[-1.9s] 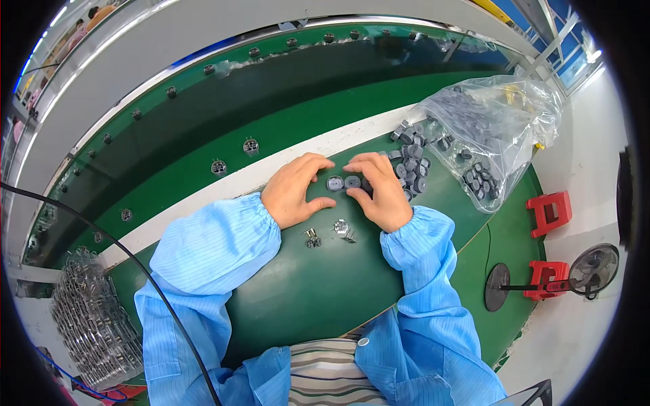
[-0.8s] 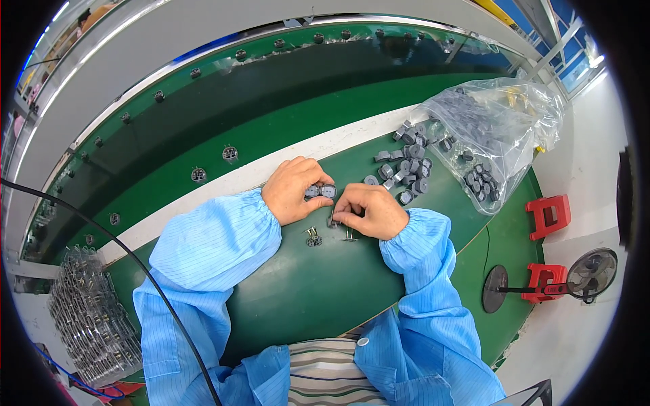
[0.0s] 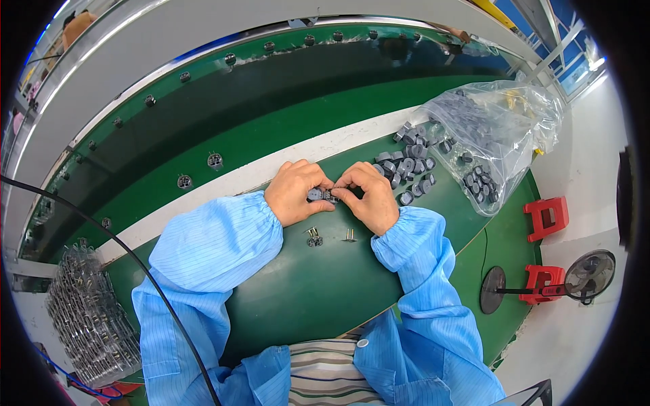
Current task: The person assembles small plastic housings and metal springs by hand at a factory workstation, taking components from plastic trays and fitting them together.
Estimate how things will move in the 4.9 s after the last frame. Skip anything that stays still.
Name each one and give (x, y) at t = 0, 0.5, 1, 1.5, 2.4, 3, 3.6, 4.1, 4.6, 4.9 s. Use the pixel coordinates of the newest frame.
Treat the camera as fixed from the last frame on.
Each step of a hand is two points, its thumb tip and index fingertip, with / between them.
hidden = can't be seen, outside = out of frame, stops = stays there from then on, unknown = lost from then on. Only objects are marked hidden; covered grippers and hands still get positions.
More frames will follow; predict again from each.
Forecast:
round gray plastic housing: (315, 194) (313, 196) (305, 198) (305, 198) (327, 201) (315, 178) (234, 152) stops
round gray plastic housing: (328, 195) (329, 196) (314, 164) (190, 168) stops
round gray plastic housing: hidden hidden hidden hidden hidden hidden (333, 199) (325, 162) (326, 167) (323, 187)
round gray plastic housing: hidden hidden hidden hidden hidden hidden (325, 186) (311, 162) (311, 168) (309, 179)
pronged metal spring insert: (349, 236) (349, 236) (349, 236) (343, 234) (335, 200) hidden hidden hidden hidden hidden
pronged metal spring insert: (313, 234) (313, 234) (313, 234) (313, 234) (313, 234) (313, 234) (313, 234) (310, 233) (306, 234) (335, 196)
left hand: (330, 210)/(326, 189) (329, 209)/(323, 190) (314, 178)/(310, 162) (304, 186)/(289, 163) (326, 210)/(321, 191) (316, 190)/(311, 173) (324, 200)/(327, 176) (304, 172)/(303, 162) (305, 179)/(303, 170) (300, 188)/(303, 175)
right hand: (336, 192)/(342, 187) (332, 194)/(343, 191) (347, 217)/(347, 206) (347, 240)/(348, 232) (337, 195)/(342, 190) (360, 176)/(364, 164) (340, 195)/(339, 181) (311, 234)/(316, 227) (313, 234)/(315, 227) (339, 199)/(344, 195)

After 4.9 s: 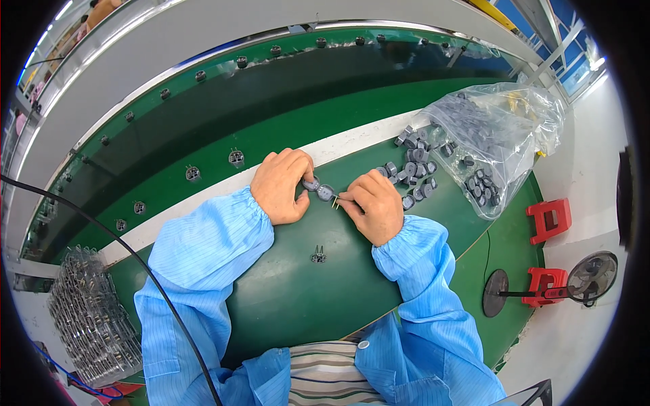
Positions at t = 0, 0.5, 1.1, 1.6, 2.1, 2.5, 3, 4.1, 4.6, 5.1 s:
round gray plastic housing: (325, 192) (321, 192) (324, 204) (327, 207) (326, 207) (326, 208) (328, 211) (204, 162) stops
round gray plastic housing: (311, 184) (308, 196) (309, 202) (313, 205) (312, 205) (314, 202) (314, 198) (299, 209) (320, 204) (322, 206)
pronged metal spring insert: (336, 201) (341, 207) (346, 214) (332, 208) (329, 208) (327, 208) (328, 210) hidden hidden hidden
pronged metal spring insert: (318, 256) (318, 256) (318, 256) (318, 256) (318, 256) (318, 256) (318, 256) (318, 256) (334, 197) (324, 203)
left hand: (302, 193)/(305, 180) (313, 205)/(328, 184) (322, 215)/(323, 195) (330, 225)/(323, 201) (331, 223)/(321, 203) (331, 222)/(320, 205) (331, 222)/(321, 206) (303, 225)/(299, 204) (323, 218)/(321, 190) (323, 220)/(318, 199)
right hand: (341, 204)/(345, 200) (322, 218)/(326, 210) (347, 212)/(344, 204) (335, 202)/(339, 198) (334, 203)/(340, 199) (333, 206)/(340, 202) (333, 204)/(339, 199) (332, 219)/(337, 213) (335, 199)/(340, 193) (331, 202)/(334, 195)

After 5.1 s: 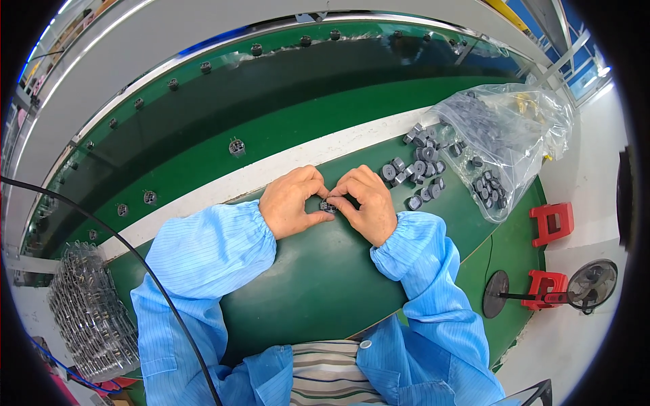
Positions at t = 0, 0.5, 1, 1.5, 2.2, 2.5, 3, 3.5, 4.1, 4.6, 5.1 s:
round gray plastic housing: (326, 206) (326, 208) (321, 204) (259, 142) (162, 228) (162, 228) (162, 228) (162, 228) (162, 228) hidden hidden
clear plastic parts tray: (92, 313) (92, 313) (92, 313) (92, 313) (92, 313) (103, 295) (93, 304) (94, 306) (77, 319) (194, 275) (254, 158)
left hand: (326, 218)/(322, 197) (326, 219)/(322, 201) (324, 217)/(322, 200) (261, 151)/(254, 126) (137, 316)/(120, 304) (60, 311)/(58, 316) (63, 321)/(67, 332) (70, 335)/(70, 341) (52, 352)/(57, 358) (133, 353)/(125, 355) (167, 257)/(144, 245)
right hand: (335, 200)/(338, 193) (330, 202)/(336, 198) (329, 200)/(333, 193) (330, 182)/(336, 154) (282, 194)/(266, 179) (162, 290)/(146, 270) (100, 309)/(111, 308) (103, 316)/(111, 298) (96, 315)/(97, 283) (325, 258)/(329, 227) (394, 172)/(414, 149)

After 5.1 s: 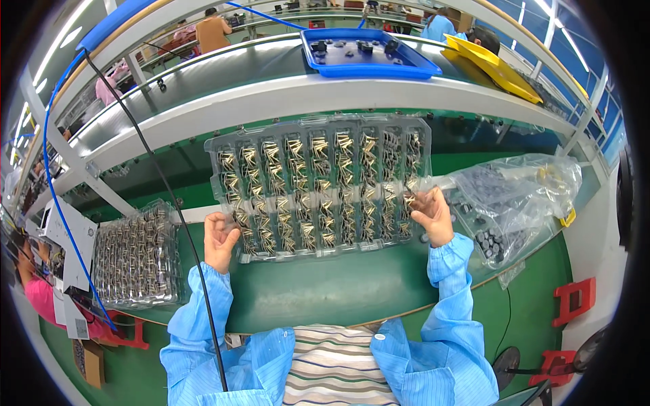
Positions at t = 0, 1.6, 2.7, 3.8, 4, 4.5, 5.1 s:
clear plastic parts tray: (320, 188) (292, 171) (482, 177) (458, 310) (467, 295) (467, 295) hidden
left hand: (239, 231)/(225, 217) (210, 209)/(214, 193) unknown
right hand: (411, 216)/(426, 201) (417, 194)/(421, 179) (468, 215)/(456, 211) (419, 315)/(413, 319) (415, 300)/(412, 313) (454, 315)/(456, 313) (393, 221)/(396, 207)

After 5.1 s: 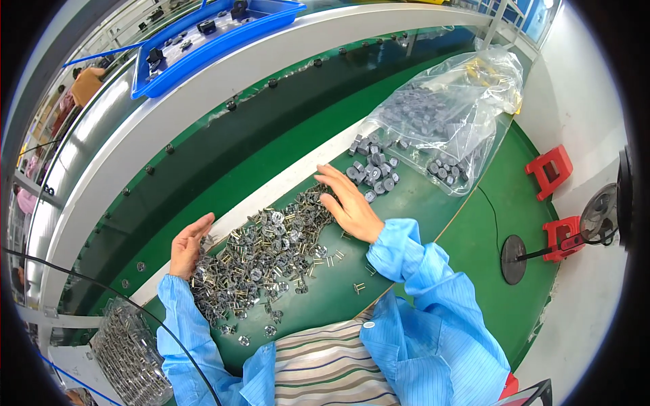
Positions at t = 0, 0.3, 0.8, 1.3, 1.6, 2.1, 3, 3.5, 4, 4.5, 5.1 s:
pile of metal spring inserts: (259, 259) (266, 257) (274, 258) (274, 257) (282, 269) (287, 273) stops
round gray plastic housing: hidden hidden hidden (336, 161) (321, 169) (308, 191) (300, 199) (298, 199) (292, 196) (290, 190) (255, 158)
pronged metal spring insert: hidden hidden hidden hidden hidden (309, 205) (319, 191) (311, 200) (299, 200) (299, 199) hidden
left hand: (192, 237)/(208, 218) (235, 222)/(248, 203) (254, 214)/(271, 198) (295, 216)/(311, 188) (306, 246)/(330, 218) (301, 199)/(306, 180) (305, 214)/(307, 189) (305, 211)/(300, 193) (304, 212)/(298, 195) (302, 211)/(297, 196) (266, 176)/(258, 163)
right hand: (323, 198)/(320, 180) (307, 180)/(299, 179) (355, 176)/(352, 160) (338, 171)/(340, 153) (318, 178)/(321, 164) (313, 194)/(309, 184) (330, 192)/(331, 186) (313, 197)/(317, 192) (307, 197)/(308, 192) (310, 196)/(313, 189) (336, 181)/(338, 174)

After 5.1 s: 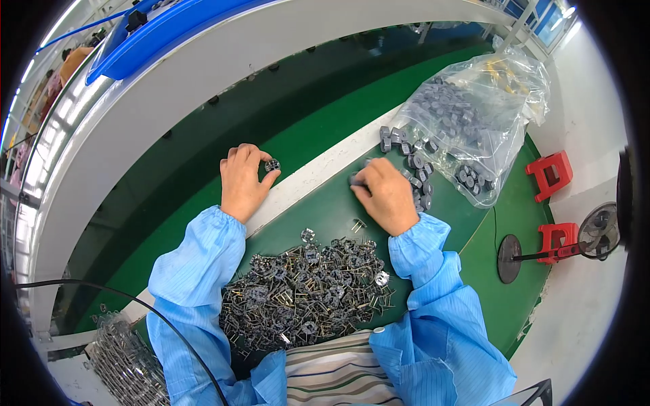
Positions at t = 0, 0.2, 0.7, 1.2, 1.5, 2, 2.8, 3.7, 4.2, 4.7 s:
round gray plastic housing: (272, 164) (247, 186) stops
round gray plastic housing: hidden (332, 191) (319, 209) (316, 207) (314, 206) (314, 207) (316, 205) (317, 216) stops
round gray plastic housing: (356, 181) (331, 161) stops
pronged metal spring insert: (308, 235) (308, 235) (308, 235) (308, 235) (308, 235) (308, 235) (338, 212) (324, 218) (317, 216) (317, 217)
left hand: (274, 174)/(265, 159) (282, 176)/(276, 154) (320, 223)/(323, 208) (314, 218)/(317, 200) (313, 216)/(319, 196) (315, 217)/(322, 197) (317, 216)/(321, 192) (320, 233)/(316, 211) stops
right hand: (361, 186)/(365, 179) (338, 201)/(340, 193) (348, 210)/(347, 203) (333, 216)/(333, 202) (336, 202)/(339, 195) (342, 238)/(340, 232) (337, 222)/(344, 214) (329, 213)/(333, 208) (325, 212)/(330, 209) (323, 212)/(328, 209)

